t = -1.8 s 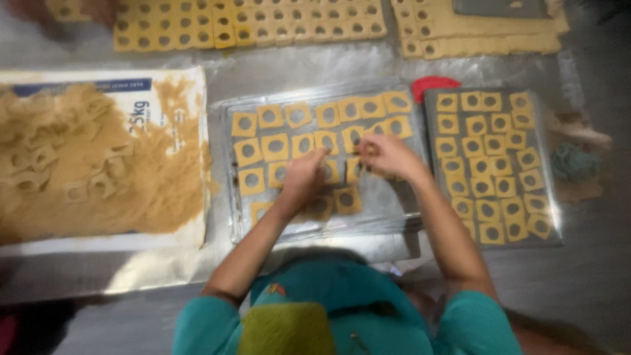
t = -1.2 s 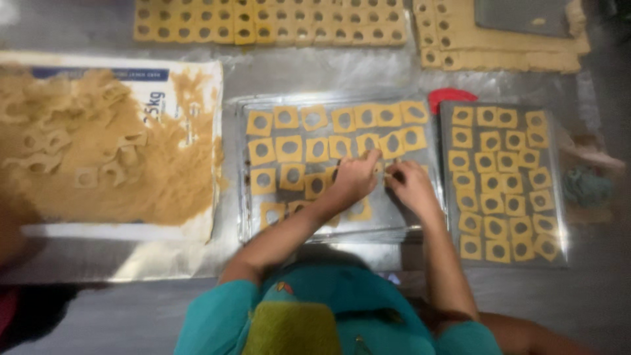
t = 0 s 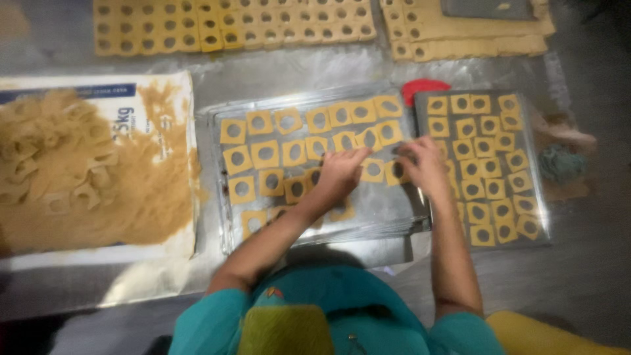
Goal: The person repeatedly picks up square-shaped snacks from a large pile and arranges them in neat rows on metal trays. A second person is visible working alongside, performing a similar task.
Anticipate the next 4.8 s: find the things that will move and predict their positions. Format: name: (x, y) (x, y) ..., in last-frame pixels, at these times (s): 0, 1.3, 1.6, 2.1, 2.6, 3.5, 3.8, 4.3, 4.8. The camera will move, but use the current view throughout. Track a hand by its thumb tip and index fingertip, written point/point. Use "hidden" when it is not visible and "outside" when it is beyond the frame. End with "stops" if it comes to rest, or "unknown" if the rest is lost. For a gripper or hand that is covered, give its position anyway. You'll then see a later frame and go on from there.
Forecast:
square dough piece with hole: hidden (382, 189) (386, 184) (398, 178) (388, 208) stops
square dough piece with hole: hidden hidden (367, 185) (368, 192) (362, 211) stops
square dough piece with hole: hidden (391, 180) (398, 178) (402, 174) (406, 169) (395, 173) (394, 176) (385, 172) (350, 198)
square dough piece with hole: (396, 173) (388, 158) stops
left hand: (357, 164)/(369, 155) (385, 181)/(386, 177) (371, 176)/(372, 174) (362, 198)/(363, 196) (374, 184)/(376, 170) (387, 187)/(393, 175) (383, 190)/(388, 180) (313, 179)/(314, 179) (78, 207)/(76, 201)
right hand: (399, 162)/(399, 153) (395, 187)/(394, 171) (396, 180)/(397, 174) (405, 171)/(409, 171) (403, 175)/(400, 167) (404, 171)/(402, 159) (404, 174)/(402, 163) (391, 173)/(395, 169) (238, 171)/(234, 162)

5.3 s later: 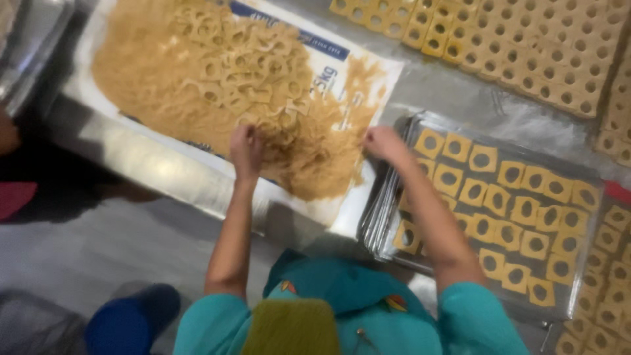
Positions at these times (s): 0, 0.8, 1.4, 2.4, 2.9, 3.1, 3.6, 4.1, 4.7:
left hand: (259, 132)/(256, 134) (297, 138)/(296, 133) (288, 139)/(286, 131) (295, 124)/(290, 123) (293, 117)/(289, 117) (295, 127)/(292, 126) (293, 116)/(289, 119) (306, 158)/(298, 148) (307, 113)/(302, 99)
right hand: (361, 147)/(363, 145) (330, 143)/(326, 135) (304, 115)/(296, 107) (317, 145)/(318, 141) (330, 119)/(324, 111) (338, 126)/(331, 120) (338, 121)/(335, 114) (324, 154)/(323, 143) (352, 112)/(354, 103)

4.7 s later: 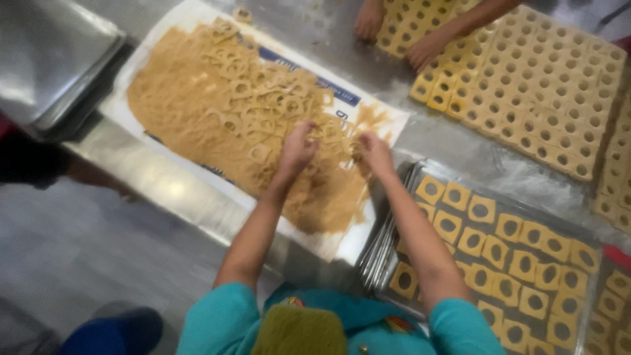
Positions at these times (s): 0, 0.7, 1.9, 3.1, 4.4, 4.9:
crumb-coated square dough piece: hidden hidden hidden hidden (357, 163) (344, 199)
left hand: (316, 140)/(313, 126) (320, 141)/(313, 139) (308, 171)/(305, 159) (295, 163)/(293, 159) (302, 170)/(301, 146) (316, 176)/(314, 171)
right hand: (359, 144)/(361, 136) (356, 146)/(358, 144) (326, 175)/(327, 165) (319, 184)/(318, 176) (354, 169)/(352, 155) (333, 173)/(331, 167)

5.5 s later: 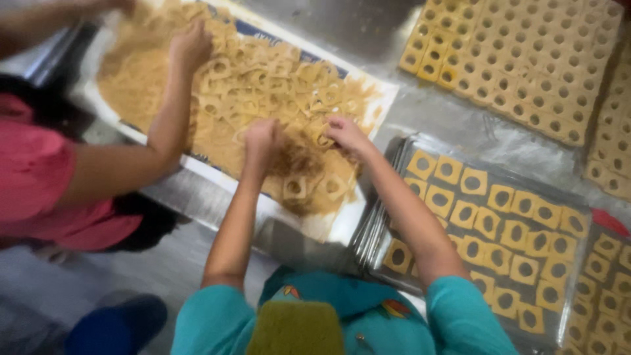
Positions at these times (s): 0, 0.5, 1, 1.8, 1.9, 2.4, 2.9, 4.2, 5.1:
left hand: (279, 128)/(276, 133) (316, 166)/(315, 152) (300, 137)/(303, 127) (280, 147)/(278, 144) (284, 161)/(279, 155) (260, 138)/(264, 135) (277, 139)/(273, 126) (317, 114)/(317, 106) (300, 144)/(301, 138)
right hand: (327, 134)/(322, 128) (328, 161)/(322, 151) (350, 139)/(347, 130) (328, 140)/(325, 132) (314, 156)/(314, 149) (304, 145)/(303, 133) (321, 134)/(320, 123) (330, 108)/(329, 104) (314, 157)/(309, 156)

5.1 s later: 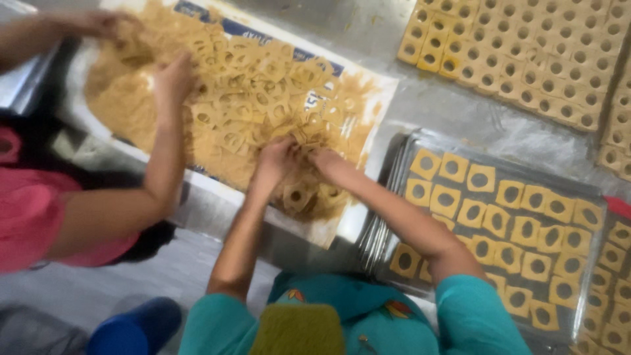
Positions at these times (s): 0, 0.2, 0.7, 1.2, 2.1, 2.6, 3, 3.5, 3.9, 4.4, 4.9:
left hand: (296, 149)/(296, 142) (299, 154)/(292, 147) (263, 122)/(263, 120) (290, 151)/(293, 145) (279, 131)/(275, 133) (291, 144)/(286, 145) (283, 133)/(280, 134) (295, 153)/(292, 154) (252, 132)/(256, 139) (281, 136)/(272, 148) (289, 143)/(283, 146)
right hand: (311, 160)/(306, 159) (319, 150)/(314, 138) (306, 134)/(304, 123) (332, 156)/(321, 141) (320, 157)/(315, 141) (314, 137)/(306, 131) (328, 133)/(325, 121) (315, 151)/(313, 140) (293, 164)/(284, 146) (305, 156)/(302, 141) (336, 137)/(335, 123)

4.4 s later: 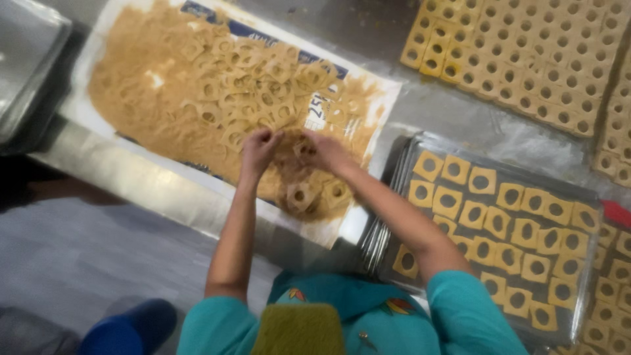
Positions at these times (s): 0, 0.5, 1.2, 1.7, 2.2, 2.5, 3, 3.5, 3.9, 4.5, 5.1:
crumb-coated square dough piece: (306, 150) hidden hidden (337, 150) stops
left hand: (281, 134)/(271, 146) (289, 141)/(282, 144) (334, 125)/(334, 117) (298, 107)/(301, 119) (296, 133)/(291, 132) (278, 118)/(284, 127) (269, 135)/(266, 133) (253, 146)/(250, 140) (306, 173)/(302, 161) (274, 143)/(271, 137) (260, 131)/(257, 131)
right hand: (304, 155)/(302, 139) (337, 136)/(336, 122) (350, 114)/(347, 108) (345, 106)/(337, 103) (307, 145)/(305, 140) (335, 112)/(335, 100) (326, 126)/(323, 116) (307, 142)/(302, 126) (336, 130)/(327, 118) (336, 162)/(334, 155) (310, 102)/(309, 98)

